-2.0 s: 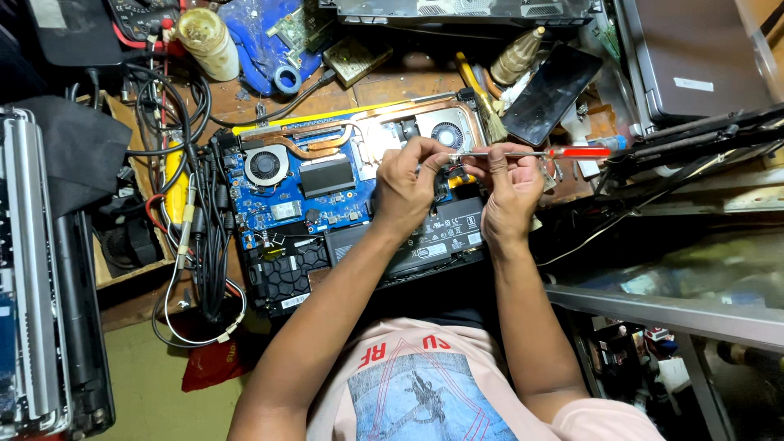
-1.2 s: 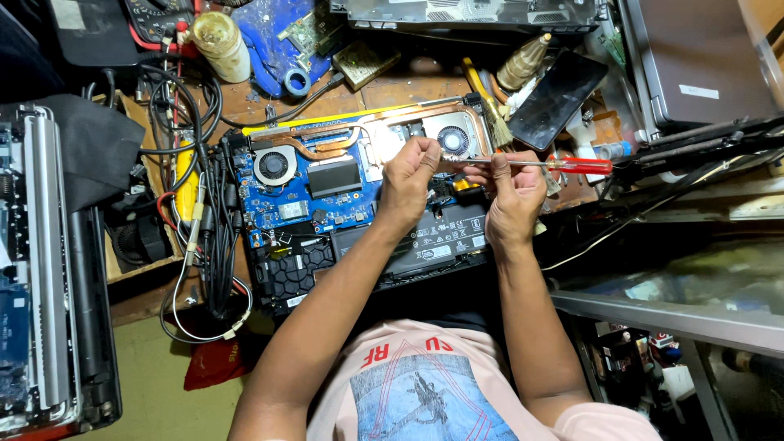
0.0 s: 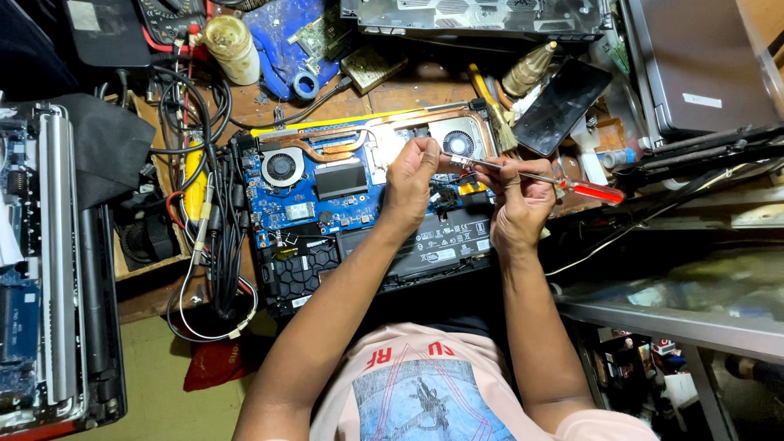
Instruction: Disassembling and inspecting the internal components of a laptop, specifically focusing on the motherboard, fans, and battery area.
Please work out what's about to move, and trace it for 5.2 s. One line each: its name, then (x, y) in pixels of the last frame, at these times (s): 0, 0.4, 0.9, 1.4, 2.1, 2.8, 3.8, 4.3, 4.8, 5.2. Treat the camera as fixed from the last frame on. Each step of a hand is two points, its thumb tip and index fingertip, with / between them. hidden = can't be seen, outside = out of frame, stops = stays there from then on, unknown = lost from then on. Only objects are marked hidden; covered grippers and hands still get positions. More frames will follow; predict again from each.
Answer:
red-handled screwdriver: (559, 183) (557, 191) (558, 185) (558, 185) (619, 133) (553, 68) (531, 70) (518, 62) stops
left hand: (432, 144)/(442, 152) (427, 143)/(436, 148) (437, 146)/(447, 147) (457, 159)/(461, 157) (440, 147)/(445, 149) (431, 152)/(435, 149) stops
right hand: (510, 161)/(511, 167) (500, 166)/(504, 171) (508, 160)/(508, 164) (510, 159)/(509, 163) (573, 110)/(561, 113) (509, 85)/(508, 95) (490, 90)/(482, 91) (478, 84)/(496, 99) (483, 77)/(498, 89) (495, 79)/(491, 79)

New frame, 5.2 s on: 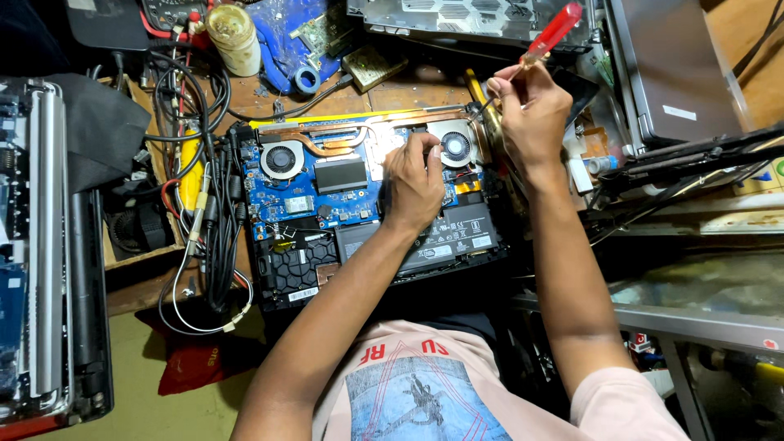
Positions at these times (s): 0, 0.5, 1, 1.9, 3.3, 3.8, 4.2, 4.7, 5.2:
red-handled screwdriver: (527, 61) (523, 64) (521, 67) (519, 57) (468, 188) (478, 196) (482, 209) (460, 216) (453, 199)
left hand: (436, 149)/(437, 147) (435, 147)/(437, 148) (436, 148)/(438, 146) (437, 152)/(439, 150) (381, 224)/(382, 214) (355, 216)/(360, 219) (323, 225)/(327, 225) (304, 236)/(305, 237) (318, 238)/(312, 224)
right hand: (500, 80)/(496, 79) (497, 73)/(600, 26) (534, 24)/(586, 28) (512, 45)/(557, 16) (435, 194)/(452, 189) (445, 195)/(463, 195) (440, 208)/(461, 206) (411, 215)/(437, 212) (411, 202)/(434, 198)

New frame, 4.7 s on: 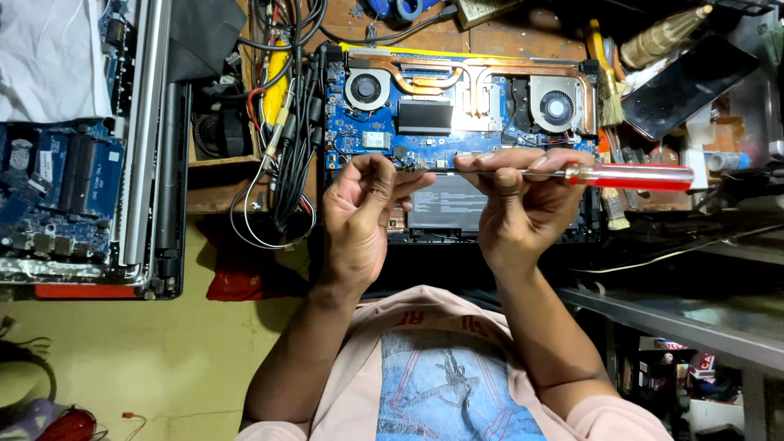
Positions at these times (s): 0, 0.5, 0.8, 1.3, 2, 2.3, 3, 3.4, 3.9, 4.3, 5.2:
red-handled screwdriver: (573, 174) (562, 157) (523, 133) (495, 125) (426, 34) (420, 31) (417, 31) (410, 41) (413, 45) (411, 50) (380, 60)
left hand: (387, 167)/(386, 169) (399, 173)/(394, 157) (426, 187)/(396, 149) (420, 186)/(394, 150) (405, 179)/(383, 146) (403, 179)/(383, 147) (403, 183)/(383, 147) (408, 184)/(388, 151) (416, 185)/(393, 151) (412, 189)/(392, 150) (379, 148)/(365, 106)
right hand: (514, 164)/(544, 166) (512, 151)/(537, 152) (474, 138)/(497, 131) (445, 131)/(465, 124) (390, 54)/(406, 46) (389, 51)/(403, 39) (382, 53)/(382, 40) (373, 57)/(400, 68) (390, 63)/(401, 68) (390, 58)/(400, 76) (378, 71)/(396, 83)

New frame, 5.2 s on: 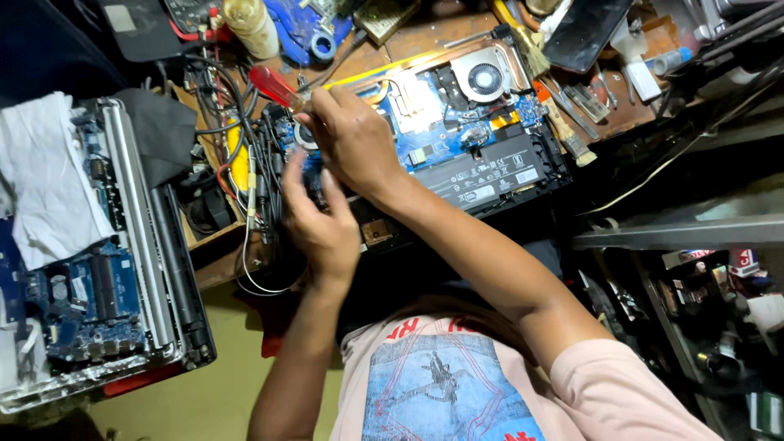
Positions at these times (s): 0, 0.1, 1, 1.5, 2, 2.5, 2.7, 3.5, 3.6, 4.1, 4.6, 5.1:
red-handled screwdriver: (298, 107) (294, 111) (287, 86) (502, 124) (514, 122) (513, 126) (513, 127) (514, 132) (519, 133) (524, 136) (526, 119) (417, 136)
left hand: (327, 177)/(301, 148) (304, 127)/(272, 99) (346, 130)/(340, 112) (423, 175)/(418, 147) (416, 176)/(409, 163) (412, 176)/(412, 167) (412, 177)/(413, 170) (412, 179)/(412, 178) (402, 174)/(406, 178) (409, 176)/(411, 183) (366, 187)/(352, 166) (382, 195)/(334, 162)
right hand: (299, 116)/(320, 119) (299, 121)/(319, 122) (280, 76)/(283, 55) (449, 141)/(451, 130) (471, 135)/(468, 136) (469, 140)/(468, 139) (470, 141)/(469, 140) (473, 144)/(470, 145) (479, 144)/(475, 145) (485, 147)/(481, 148) (471, 130)/(473, 133) (379, 156)/(381, 156)

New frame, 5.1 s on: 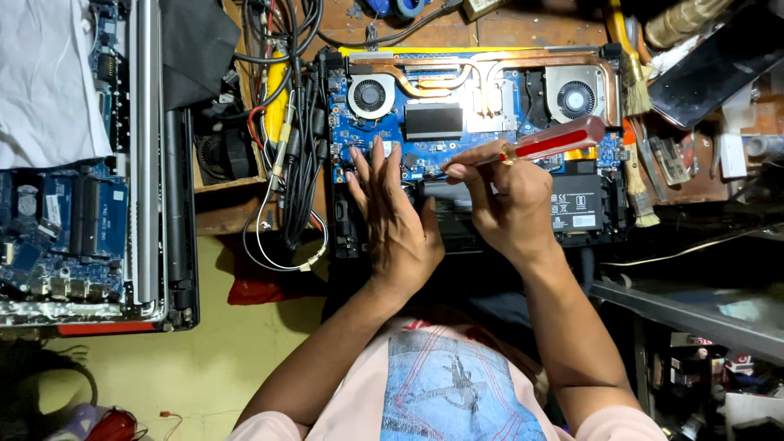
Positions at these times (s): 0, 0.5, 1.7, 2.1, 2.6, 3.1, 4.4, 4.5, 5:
red-handled screwdriver: (508, 154) (444, 156) (438, 152) (431, 127) (433, 141) (450, 151) (447, 143) (451, 153) (446, 149)
left hand: (431, 198)/(395, 148) (436, 180)/(433, 180) (436, 165)/(435, 162) (422, 160)/(429, 177) (428, 170)/(436, 175) (433, 173)/(432, 187) (429, 172)/(429, 175) (425, 178)/(420, 181) (413, 170)/(422, 179)
right hand: (456, 161)/(457, 162) (425, 176)/(439, 154) (420, 148)/(478, 136) (430, 132)/(424, 111) (419, 136)/(433, 121) (438, 154)/(442, 118) (414, 147)/(458, 133) (417, 156)/(438, 125) (419, 164)/(439, 106)

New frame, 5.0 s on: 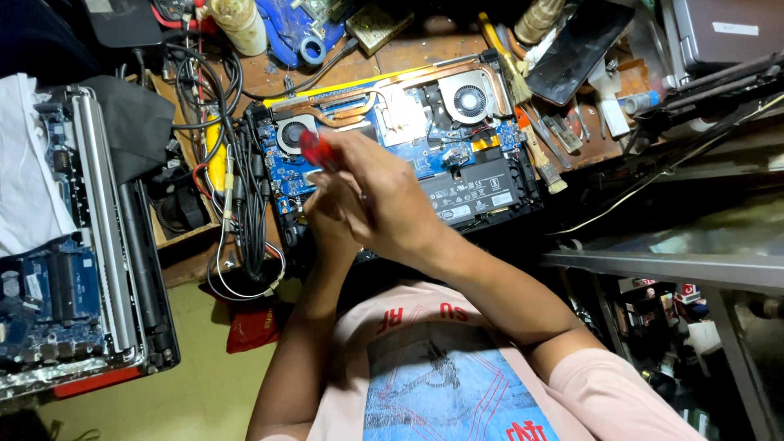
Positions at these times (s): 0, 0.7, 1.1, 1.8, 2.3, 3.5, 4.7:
red-handled screwdriver: (326, 159) (447, 120) (480, 144) (475, 146) (478, 149) (543, 177) (643, 140)
left hand: (340, 183)/(351, 189) (371, 194)/(374, 171) (395, 195)/(387, 179) (380, 188)/(375, 181) (376, 187)/(379, 182) (391, 172)/(404, 179) (512, 209)/(513, 173)
right hand: (310, 174)/(308, 129) (400, 145)/(402, 137) (426, 172)/(428, 167) (424, 170)/(426, 167) (422, 172)/(424, 169) (482, 174)/(478, 176) (585, 133)/(575, 141)

